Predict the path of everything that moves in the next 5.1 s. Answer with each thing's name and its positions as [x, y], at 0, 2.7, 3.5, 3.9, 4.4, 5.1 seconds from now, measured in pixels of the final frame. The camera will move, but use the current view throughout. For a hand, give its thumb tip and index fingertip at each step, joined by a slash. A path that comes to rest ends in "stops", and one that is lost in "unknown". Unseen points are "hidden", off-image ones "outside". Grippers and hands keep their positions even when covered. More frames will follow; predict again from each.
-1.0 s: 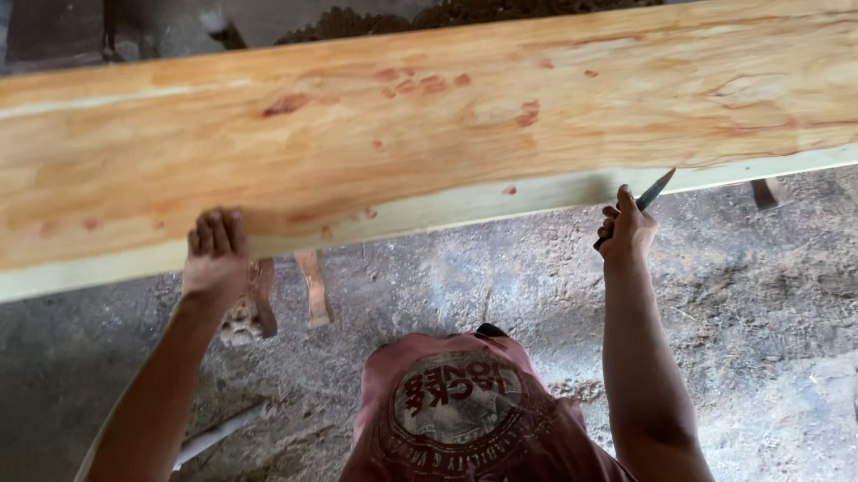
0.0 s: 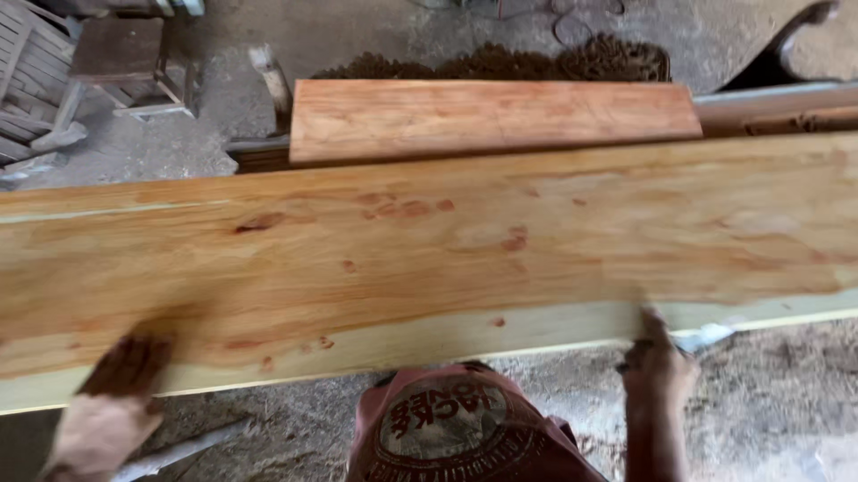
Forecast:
long light wooden plank: [429, 261] [465, 120] [269, 190] stops
black-handled knife: [649, 328] hidden [578, 81] [449, 253] outside outside
left hand: [172, 383]/[174, 324] [436, 209]/[388, 181] [422, 242]/[402, 219] [324, 372]/[319, 381] outside outside
right hand: [651, 313]/[650, 323] [557, 22]/[566, 21] [580, 104]/[589, 100] [461, 261]/[458, 251] outside outside

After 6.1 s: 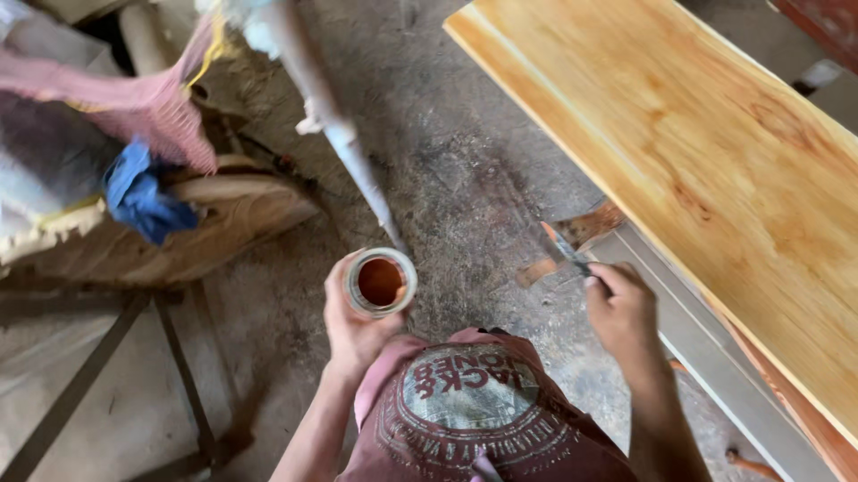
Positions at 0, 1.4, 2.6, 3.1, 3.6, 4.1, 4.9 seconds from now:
black-handled knife: [572, 256] [673, 242] [589, 127] [607, 136] [603, 126] [597, 122] [622, 175]
open tin of brown wood filler: [379, 283] [601, 49] [564, 9] [562, 10] [561, 9] stops
left hand: [408, 308]/[355, 254] [593, 92]/[608, 30] [543, 54]/[579, 1] [542, 55]/outside [541, 54]/outside [538, 56]/outside [533, 51]/outside
right hand: [589, 279]/[587, 266] [674, 258]/[678, 249] [585, 135]/[590, 132] [596, 152]/[607, 141] [587, 140]/[603, 132] [578, 136]/[593, 126] [602, 180]/[614, 175]

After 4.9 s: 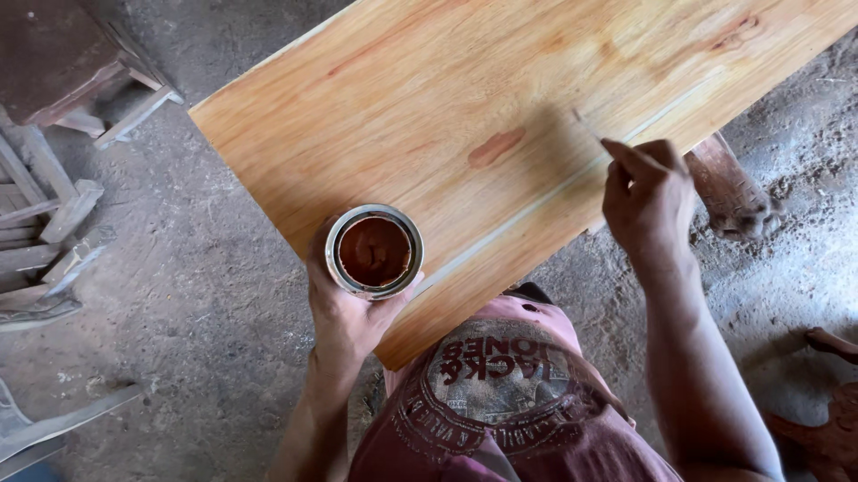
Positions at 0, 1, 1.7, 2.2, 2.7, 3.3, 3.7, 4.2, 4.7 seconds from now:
black-handled knife: [599, 138] [593, 132] [557, 113] [613, 110] outside outside outside outside [501, 164]
open tin of brown wood filler: [374, 252] [367, 252] [366, 252] [371, 251] [396, 214] [393, 221] [397, 221] [402, 216] [455, 189]
left hand: [418, 274]/[333, 223] [413, 275]/[329, 222] [413, 272]/[329, 220] [416, 272]/[331, 220] [439, 236]/[364, 188] [444, 237]/[365, 194] [443, 239]/[359, 191] [443, 238]/[374, 187] [467, 228]/[405, 156]
right hand: [607, 164]/[595, 148] [599, 168]/[584, 150] [571, 146]/[556, 126] [603, 135]/[590, 122] outside outside outside outside [518, 172]/[494, 151]

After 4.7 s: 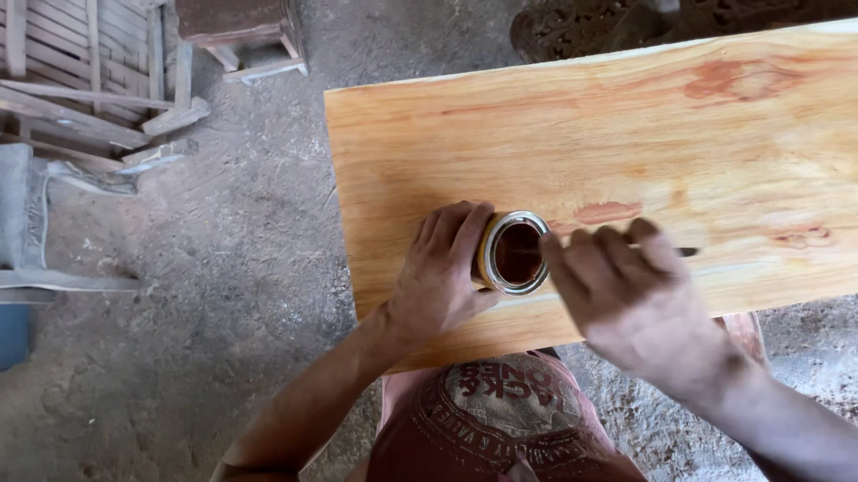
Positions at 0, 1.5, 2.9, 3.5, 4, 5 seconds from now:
black-handled knife: [563, 250] [723, 84] [586, 290] [503, 302] [450, 323] [323, 356]
open tin of brown wood filler: [512, 252] [464, 204] [339, 243] [277, 292] [260, 306] [339, 327]
left hand: [505, 289]/[486, 206] [489, 247]/[457, 173] [388, 279]/[319, 215] [323, 321]/[247, 266] [296, 333]/[234, 279] [335, 355]/[334, 287]
right hand: [574, 264]/[562, 237] [740, 115]/[730, 85] [595, 315]/[585, 299] [517, 319]/[500, 298] [469, 340]/[450, 320] [336, 355]/[344, 351]

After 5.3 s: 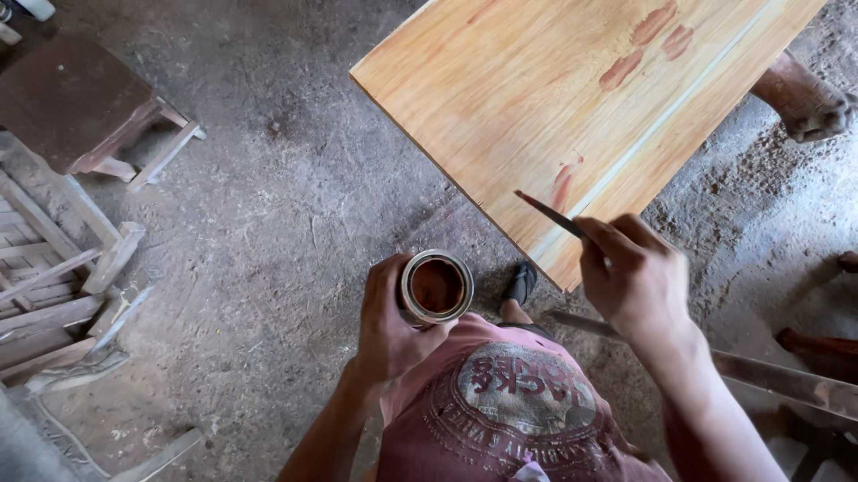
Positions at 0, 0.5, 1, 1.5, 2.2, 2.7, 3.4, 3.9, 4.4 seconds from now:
black-handled knife: [563, 221] [553, 164] [551, 178] [515, 225] [600, 226] [595, 206] [580, 237] [584, 183] [517, 280]
open tin of brown wood filler: [436, 287] [418, 300] [420, 299] [417, 290] [437, 289] [430, 288] [423, 283] [421, 280] [461, 280]
left hand: [452, 312]/[408, 256] [438, 320]/[390, 269] [438, 322]/[393, 270] [437, 313]/[394, 259] [458, 319]/[414, 255] [450, 318]/[409, 255] [447, 312]/[400, 251] [445, 310]/[399, 249] [468, 309]/[438, 242]
right hand: [590, 237]/[579, 226] [586, 188]/[568, 169] [561, 196]/[545, 183] [566, 215]/[548, 210] [626, 246]/[612, 229] [608, 245]/[591, 229] [594, 255]/[577, 237] [598, 223]/[583, 210] [569, 329]/[553, 274]

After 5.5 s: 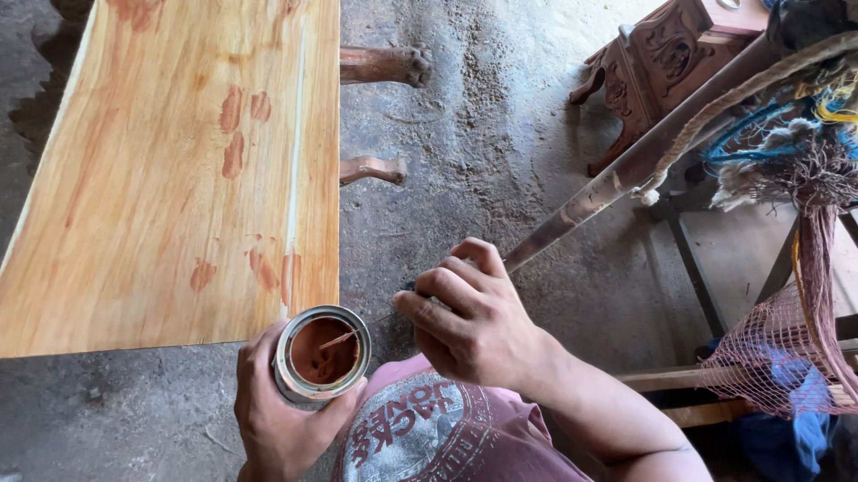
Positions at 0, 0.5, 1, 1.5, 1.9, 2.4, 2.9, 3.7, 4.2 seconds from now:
black-handled knife: [382, 313] [384, 317] [350, 308] [263, 228] [271, 168] [286, 148] [275, 169] [331, 144] [325, 145]
open tin of brown wood filler: [322, 355] [306, 355] [300, 349] [238, 342] [270, 326] [242, 309] [246, 295] [263, 276] [303, 247]
left hand: [356, 378]/[278, 325] [348, 377]/[270, 321] [337, 369]/[254, 327] [281, 329]/[177, 349] [316, 302]/[216, 341] [289, 291]/[189, 317] [297, 281]/[189, 306] [313, 261]/[207, 277] [347, 244]/[247, 237]
right hand: [416, 323]/[398, 303] [417, 322]/[397, 301] [396, 294]/[369, 283] [288, 219]/[262, 206] [288, 158]/[268, 148] [304, 141]/[285, 128] [290, 158]/[274, 149] [350, 133]/[336, 131] [344, 140]/[327, 142]

